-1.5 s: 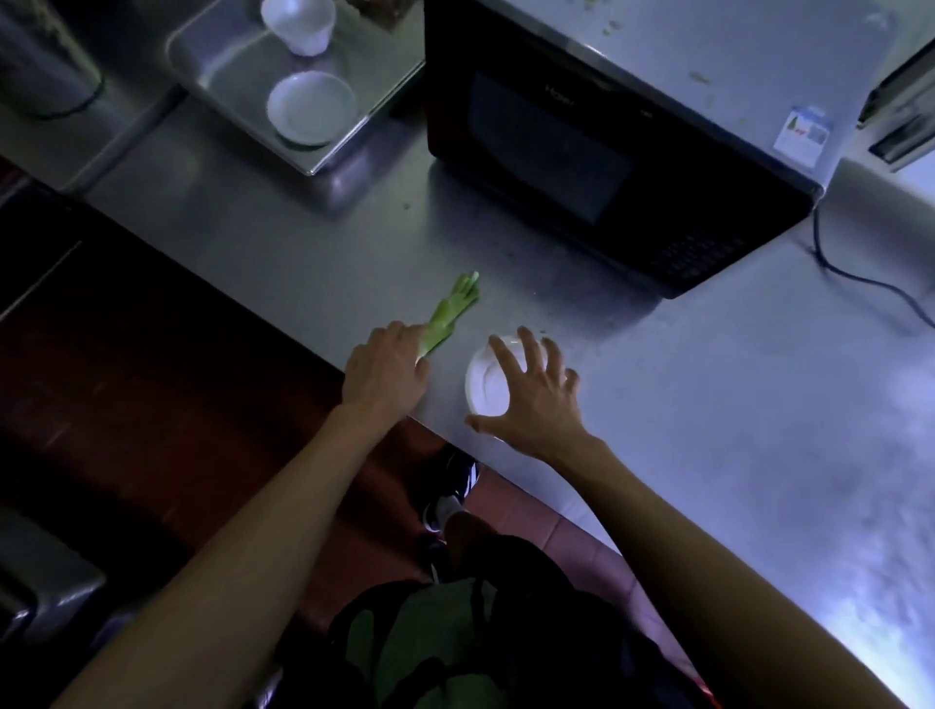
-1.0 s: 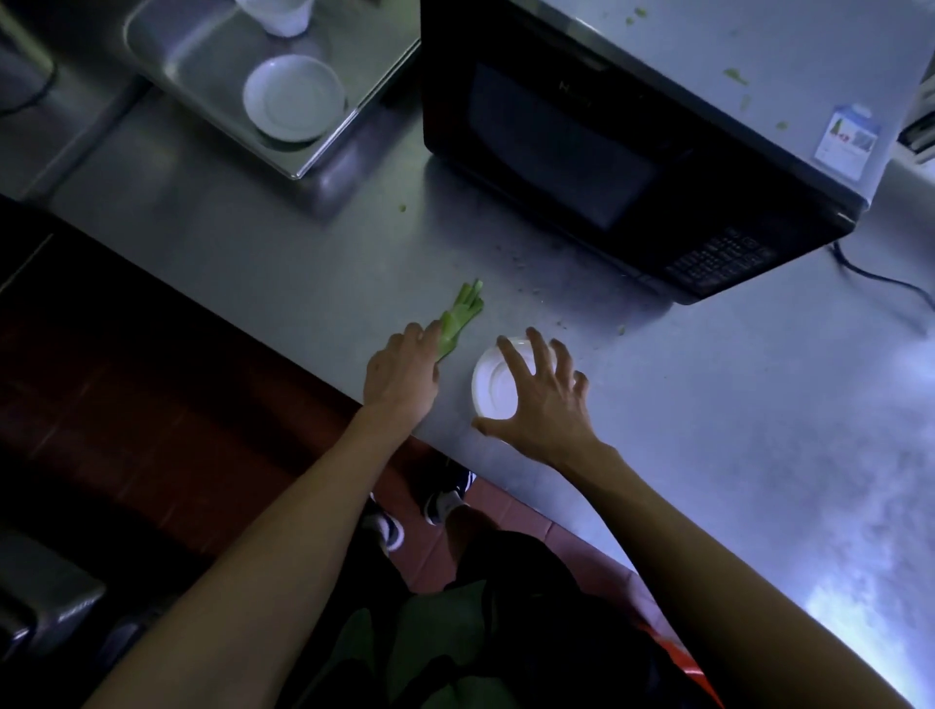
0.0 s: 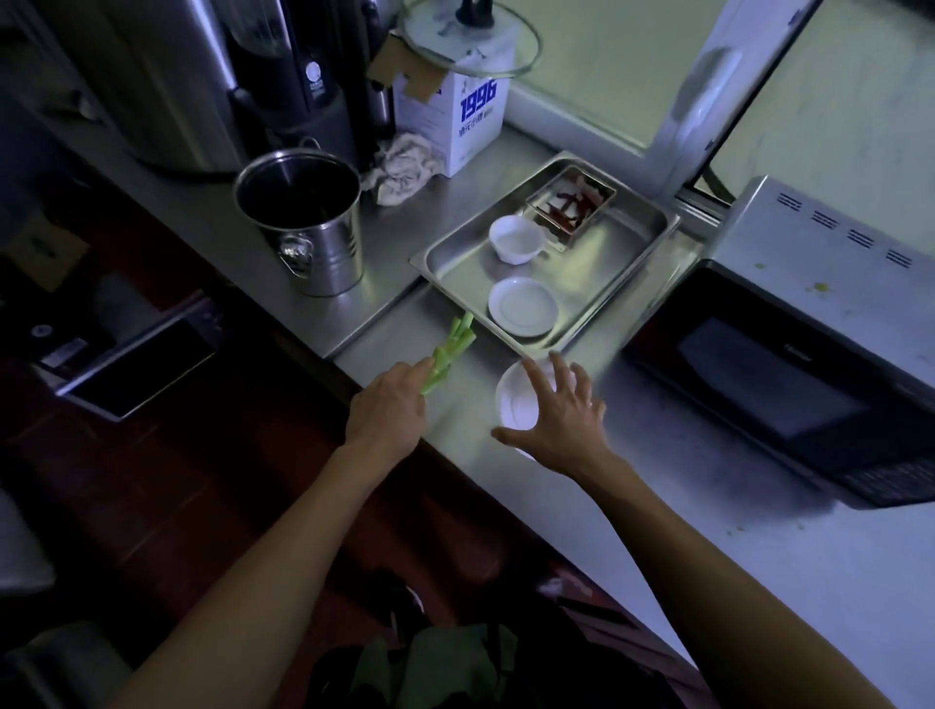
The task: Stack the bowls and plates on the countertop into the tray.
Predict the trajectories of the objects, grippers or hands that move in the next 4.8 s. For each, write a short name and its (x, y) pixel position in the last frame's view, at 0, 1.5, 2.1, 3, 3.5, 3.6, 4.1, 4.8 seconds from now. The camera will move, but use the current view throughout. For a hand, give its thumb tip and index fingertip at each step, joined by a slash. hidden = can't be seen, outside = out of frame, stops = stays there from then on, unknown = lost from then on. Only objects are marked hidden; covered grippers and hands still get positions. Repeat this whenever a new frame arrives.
green onion stalk: (440, 365) (465, 287) (495, 293) (526, 337) (522, 328) (522, 325) (526, 312) (539, 297)
small white plate: (535, 402) (517, 306) stops
left hand: (422, 395)/(429, 358) (461, 259)/(475, 237) (483, 255)/(500, 235) (517, 298)/(529, 296) (514, 301)/(520, 295) (510, 302)/(517, 294) (508, 322)/(522, 313) (613, 444)/(640, 428)
right hand: (493, 436)/(528, 360) (486, 313)/(518, 276) (522, 287)/(549, 262) (536, 323)/(548, 293) (533, 324)/(546, 291) (533, 323)/(546, 290) (534, 348)/(553, 317) (640, 503)/(684, 478)

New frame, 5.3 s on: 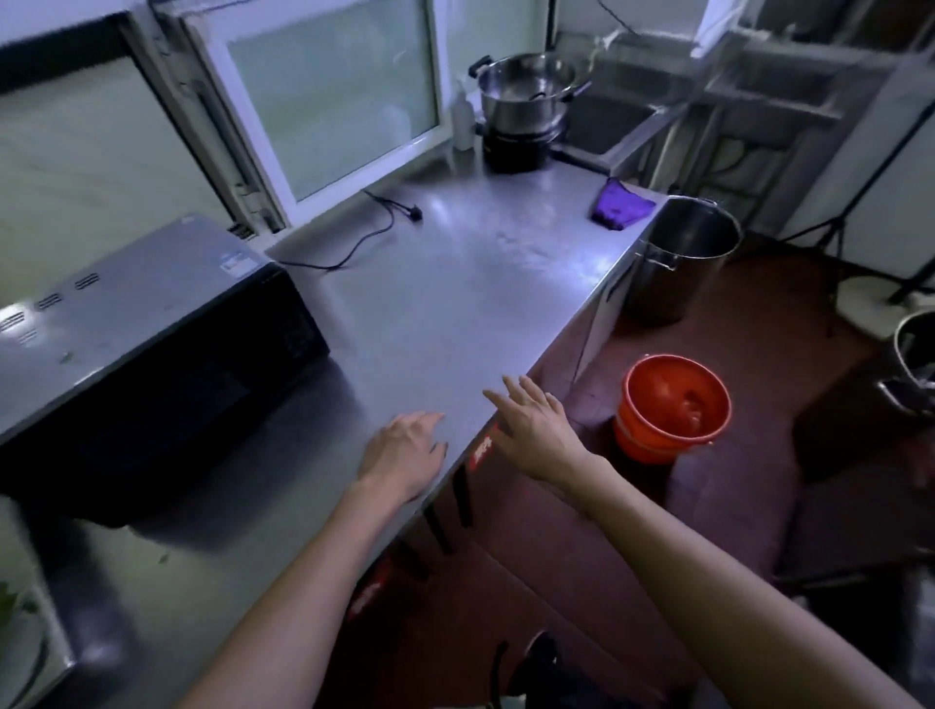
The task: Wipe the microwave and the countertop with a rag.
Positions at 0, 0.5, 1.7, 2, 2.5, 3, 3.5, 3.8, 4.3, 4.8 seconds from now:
purple rag with black trim: (621, 206) (621, 206) (621, 206) (621, 206) (617, 202) (608, 210) (564, 228) (514, 241) (426, 298) (344, 312)
left hand: (444, 437)/(441, 410) (596, 383)/(593, 362) (590, 238)/(587, 233) (606, 217)/(600, 212) (612, 209)/(599, 198) (603, 218)/(595, 209) (560, 236)/(553, 225) (517, 253)/(502, 237) (431, 318)/(405, 295) (352, 333)/(320, 309)
right hand: (496, 428)/(488, 387) (644, 395)/(645, 356) (643, 236)/(636, 217) (644, 219)/(637, 202) (634, 217)/(624, 200) (623, 220)/(610, 199) (579, 238)/(567, 223) (534, 249)/(516, 232) (453, 303)/(425, 281) (373, 312)/(339, 291)

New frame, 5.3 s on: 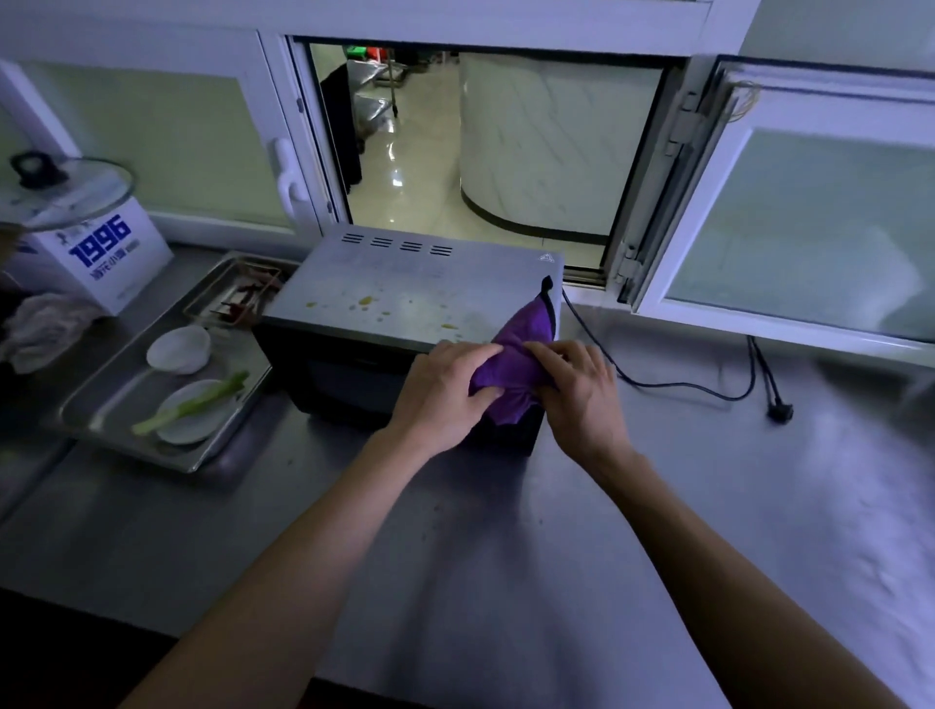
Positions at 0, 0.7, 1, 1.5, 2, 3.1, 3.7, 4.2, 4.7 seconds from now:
purple rag with black trim: (516, 363) (516, 320) (490, 307) (379, 288) (307, 288) (524, 312) (526, 284) (465, 258) (364, 241)
left hand: (499, 387)/(496, 342) (430, 324)/(431, 308) (383, 323)/(384, 307) (274, 313)/(278, 299) (228, 315)/(239, 305) (444, 317)/(454, 302) (433, 298)/(441, 288) (372, 270)/(379, 265) (283, 264)/(291, 263)
right hand: (546, 390)/(535, 345) (464, 334)/(493, 301) (451, 314)/(473, 286) (341, 295)/(367, 270) (267, 296)/(293, 270) (494, 320)/(514, 292) (497, 289)/(513, 267) (435, 262)/(450, 241) (331, 246)/(350, 226)

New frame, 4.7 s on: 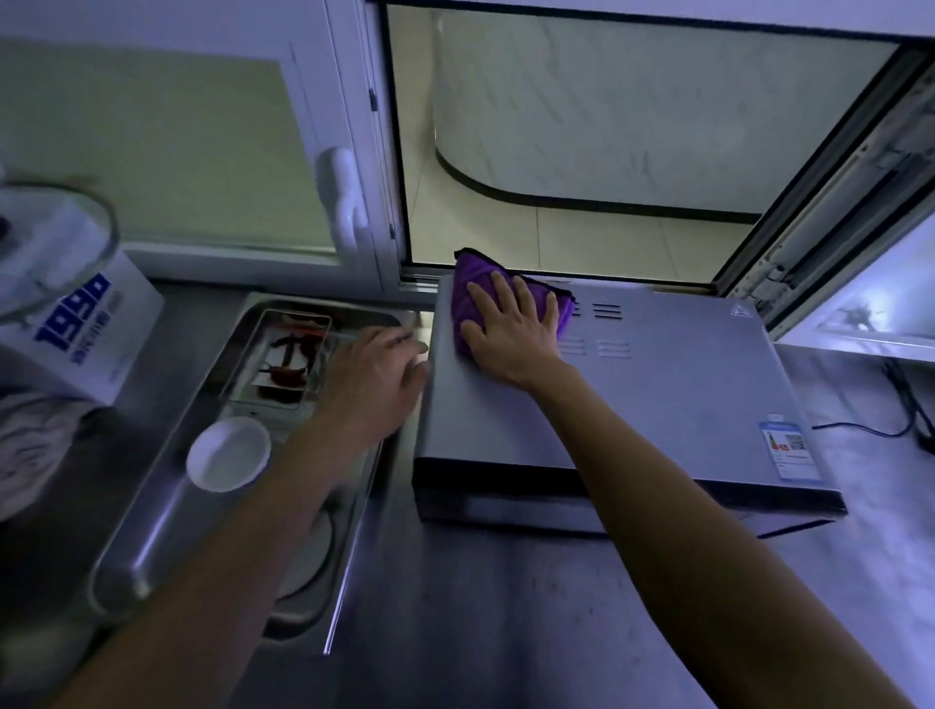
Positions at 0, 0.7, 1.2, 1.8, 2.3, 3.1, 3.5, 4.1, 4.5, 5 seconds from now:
purple rag with black trim: (503, 304) (467, 377) (591, 414) (761, 405) (733, 328) (567, 320) (494, 345) (689, 455) (818, 496) (837, 511)
left hand: (420, 362)/(418, 352) (380, 402)/(385, 387) (502, 416)/(498, 395) (651, 399)/(644, 383) (626, 341)/(627, 335) (462, 366)/(470, 357) (404, 385)/(417, 374) (567, 426)/(579, 414) (696, 483)/(705, 464) (679, 490)/(700, 475)
right hand: (467, 319)/(474, 282) (424, 404)/(433, 352) (556, 447)/(559, 388) (728, 425)/(725, 375) (705, 336)/(705, 300) (520, 334)/(530, 299) (448, 367)/(461, 323) (640, 482)/(654, 425) (758, 515)/(810, 479) (779, 503)/(843, 512)

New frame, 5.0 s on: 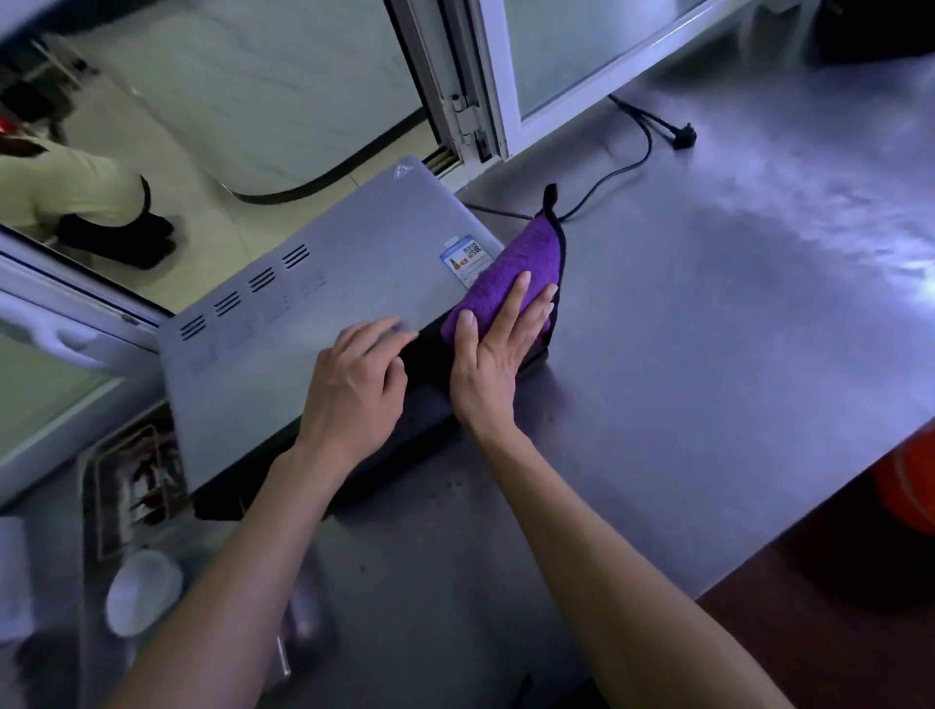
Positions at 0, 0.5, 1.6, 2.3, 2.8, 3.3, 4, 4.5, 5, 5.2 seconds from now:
purple rag with black trim: (514, 281) (416, 372) (372, 437) (544, 329) (459, 401) (323, 494) (331, 532) (366, 553) (374, 575) (371, 574)
left hand: (391, 361)/(407, 335) (278, 431)/(302, 403) (266, 450)/(291, 415) (430, 347)/(447, 316) (336, 420)/(353, 375) (223, 507)/(240, 461) (218, 560)/(227, 522) (310, 602)/(309, 568) (342, 643)/(334, 611) (365, 627)/(347, 585)
right hand: (468, 310)/(526, 276) (363, 392)/(428, 370) (335, 448)/(388, 430) (537, 327)/(567, 326) (444, 399)/(477, 400) (307, 491)/(351, 485) (331, 510)/(338, 496) (360, 566)/(362, 519) (388, 604)/(371, 569) (393, 603)/(371, 560)

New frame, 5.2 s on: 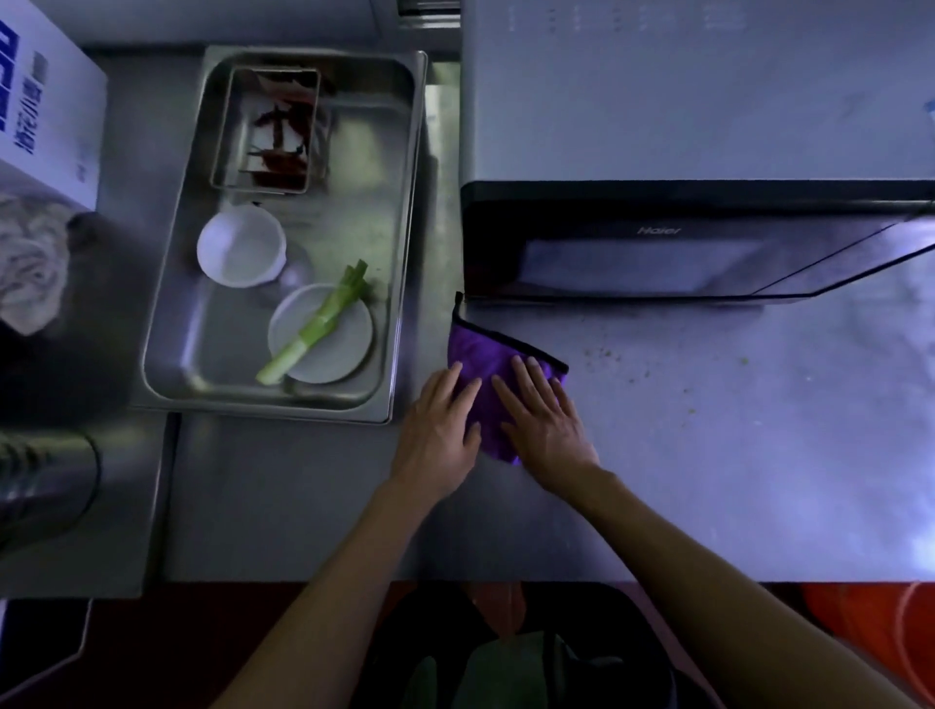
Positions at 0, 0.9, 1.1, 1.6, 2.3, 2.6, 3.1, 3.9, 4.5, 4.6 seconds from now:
purple rag with black trim: (498, 384) (500, 344) (513, 345) (627, 343) (781, 358) (730, 391) (536, 415) (676, 522) (771, 564) (763, 557)
left hand: (473, 425)/(471, 380) (488, 384)/(488, 327) (506, 382)/(504, 327) (617, 376)/(613, 327) (766, 392)/(765, 343) (717, 427)/(715, 374) (530, 462)/(518, 408) (671, 565)/(660, 509) (755, 609)/(754, 554) (748, 601)/(745, 544)
right hand: (504, 422)/(502, 373) (510, 382)/(514, 333) (532, 384)/(533, 336) (648, 374)/(644, 327) (800, 395)/(796, 353) (745, 429)/(742, 385) (557, 447)/(544, 403) (706, 558)/(689, 511) (803, 600)/(783, 554) (793, 591)/(774, 543)

